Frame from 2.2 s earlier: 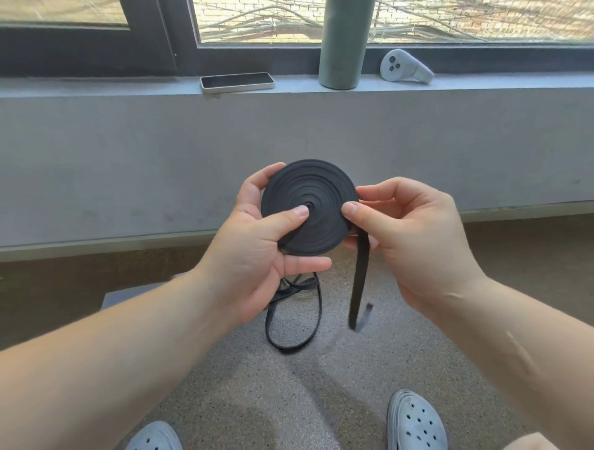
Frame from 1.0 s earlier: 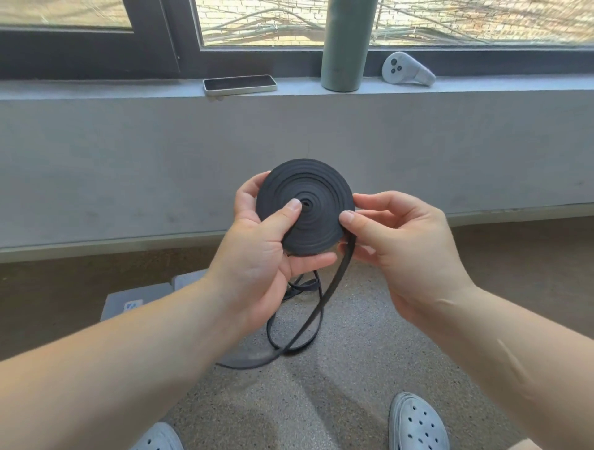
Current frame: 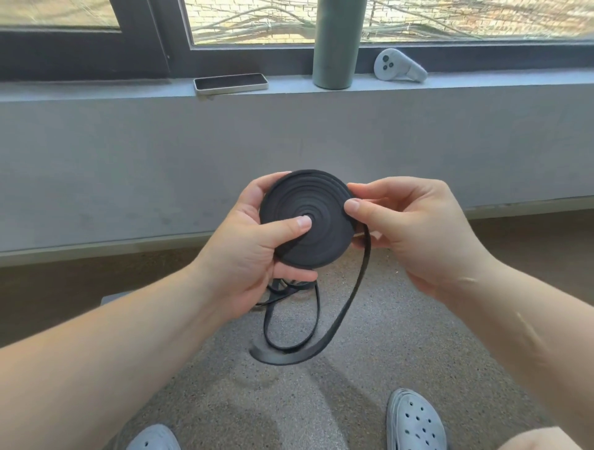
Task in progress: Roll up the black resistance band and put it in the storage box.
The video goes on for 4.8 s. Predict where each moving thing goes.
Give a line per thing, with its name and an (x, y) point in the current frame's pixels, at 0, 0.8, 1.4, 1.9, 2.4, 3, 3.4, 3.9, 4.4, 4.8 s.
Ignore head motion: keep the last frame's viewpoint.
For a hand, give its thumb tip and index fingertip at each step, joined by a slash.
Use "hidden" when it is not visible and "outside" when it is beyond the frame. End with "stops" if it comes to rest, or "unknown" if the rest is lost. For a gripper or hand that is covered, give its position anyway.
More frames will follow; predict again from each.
thin black resistance band: (308, 219) (306, 205) (311, 232) (306, 217) (315, 241) (302, 216) (315, 237) (304, 255) (302, 244) (315, 250)
left hand: (311, 223)/(302, 177) (297, 204)/(288, 171) (313, 237)/(316, 185) (303, 222)/(299, 181) (313, 244)/(321, 192) (295, 214)/(286, 181) (287, 202)/(298, 213) (303, 236)/(314, 201) (299, 221)/(303, 190) (305, 226)/(297, 208)
right hand: (348, 207)/(345, 195) (343, 208)/(345, 178) (352, 213)/(352, 202) (346, 209)/(345, 190) (345, 217)/(343, 200) (337, 210)/(352, 201) (347, 222)/(358, 209) (344, 230)/(339, 216) (346, 220)/(345, 221) (344, 224)/(340, 210)

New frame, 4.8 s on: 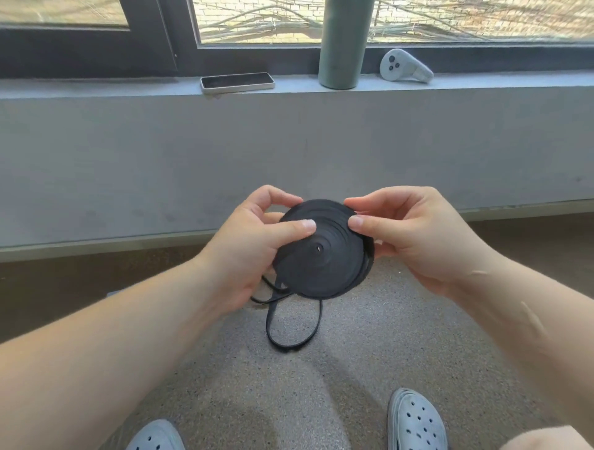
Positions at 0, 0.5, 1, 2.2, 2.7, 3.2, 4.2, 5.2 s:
thin black resistance band: (321, 249) (299, 241) (279, 220) (226, 270) (200, 297) (198, 289) (348, 301) (347, 293)
translucent plastic storage box with hinged lid: (134, 292) (134, 292) (134, 292) (134, 292) (140, 296) (134, 289) (308, 309) (306, 312)
left hand: (311, 225)/(303, 206) (292, 222)/(296, 194) (268, 203)/(263, 176) (191, 275)/(189, 258) (144, 331)/(146, 280) (137, 323)/(128, 282) (307, 348)/(299, 306) (291, 319)/(276, 297)
right hand: (350, 223)/(346, 209) (332, 221)/(332, 216) (309, 210)/(309, 196) (238, 261)/(240, 250) (211, 288)/(212, 277) (210, 279)/(212, 268) (356, 293)/(357, 280) (361, 288)/(364, 278)

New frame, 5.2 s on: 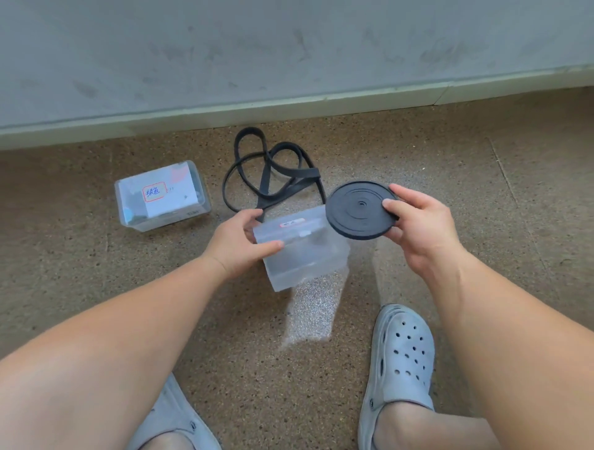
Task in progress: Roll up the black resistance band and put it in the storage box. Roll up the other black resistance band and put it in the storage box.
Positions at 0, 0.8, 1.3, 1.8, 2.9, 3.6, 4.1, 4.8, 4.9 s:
thin black resistance band: (361, 209) (321, 258) (331, 246) (322, 241) (320, 244) (313, 240) (281, 233) (182, 259) (182, 259)
translucent plastic storage box with hinged lid: (303, 247) (293, 231) (317, 216) (311, 211) (311, 206) (297, 210) (149, 234) outside (36, 243)
left hand: (282, 243)/(261, 212) (262, 213)/(272, 229) (289, 238)/(288, 260) (292, 242)/(290, 234) (316, 259)/(301, 254) (288, 268)/(281, 255) (253, 248)/(235, 233) (143, 265)/(133, 255) (133, 269)/(135, 264)
right hand: (383, 203)/(388, 187) (331, 246)/(341, 240) (345, 237)/(355, 236) (340, 242)/(346, 233) (349, 250)/(336, 245) (352, 234)/(343, 222) (318, 241)/(308, 229) (198, 279)/(202, 257) (214, 263)/(215, 251)

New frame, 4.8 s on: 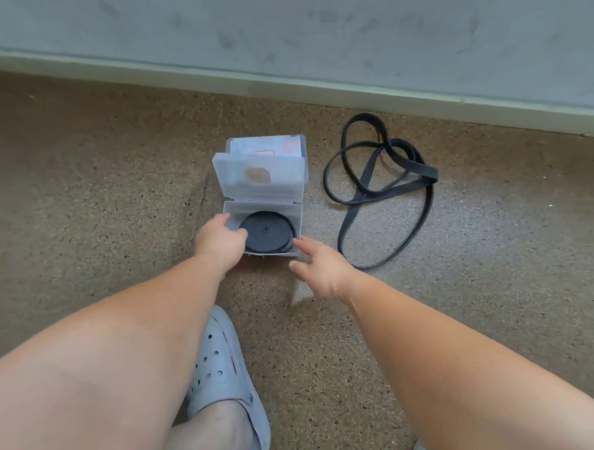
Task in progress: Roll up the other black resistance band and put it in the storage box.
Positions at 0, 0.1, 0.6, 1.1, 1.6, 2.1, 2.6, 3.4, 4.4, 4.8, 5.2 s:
wide black resistance band: (381, 184) (381, 184) (388, 183) (497, 195) outside outside outside outside outside outside outside
left hand: (240, 230)/(229, 216) (232, 231)/(232, 226) (335, 261)/(329, 231) (576, 171)/(575, 122) unknown
right hand: (292, 260)/(295, 237) (310, 248)/(309, 235) (363, 263)/(350, 257) outside unknown

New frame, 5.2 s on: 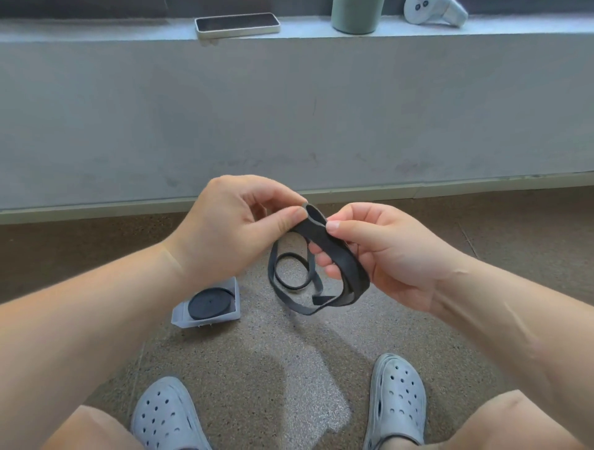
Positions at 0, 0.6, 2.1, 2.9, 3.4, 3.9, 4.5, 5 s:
wide black resistance band: (329, 251) (324, 249) (328, 246) (330, 226) (336, 237) (331, 239) (327, 237) (321, 220)
left hand: (301, 213)/(306, 206) (308, 214)/(298, 218) (307, 219)/(303, 207) (325, 208)/(300, 218) (328, 242)/(326, 203) (328, 240)/(333, 213) (326, 236)/(315, 216) (313, 212)/(302, 199)
right hand: (327, 227)/(328, 231) (323, 233)/(340, 233) (330, 227)/(319, 234) (328, 215)/(347, 210) (332, 234)/(347, 222) (328, 236)/(344, 218) (327, 230)/(335, 224) (335, 232)/(335, 216)

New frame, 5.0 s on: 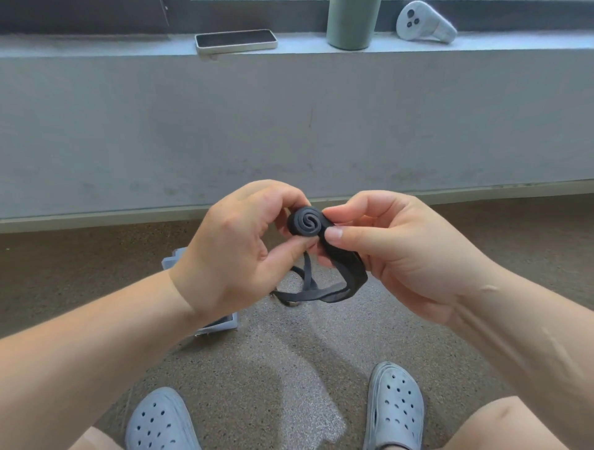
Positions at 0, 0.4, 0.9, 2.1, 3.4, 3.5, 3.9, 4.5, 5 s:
wide black resistance band: (314, 232) (309, 225) (312, 231) (321, 222) (314, 244) (314, 241) (301, 220) (310, 204) (314, 232)
left hand: (306, 224)/(296, 212) (304, 220)/(288, 204) (323, 230)/(286, 224) (313, 216)/(297, 212) (313, 246)/(290, 228) (308, 236)/(311, 216) (294, 212)/(300, 188) (304, 196)/(304, 173) (309, 231)/(286, 212)
right hand: (327, 244)/(327, 228) (326, 230)/(333, 225) (312, 231)/(332, 228) (319, 214)/(332, 207) (318, 240)/(326, 232) (320, 236)/(326, 226) (314, 222)/(321, 216) (320, 211)/(332, 188) (315, 228)/(328, 213)

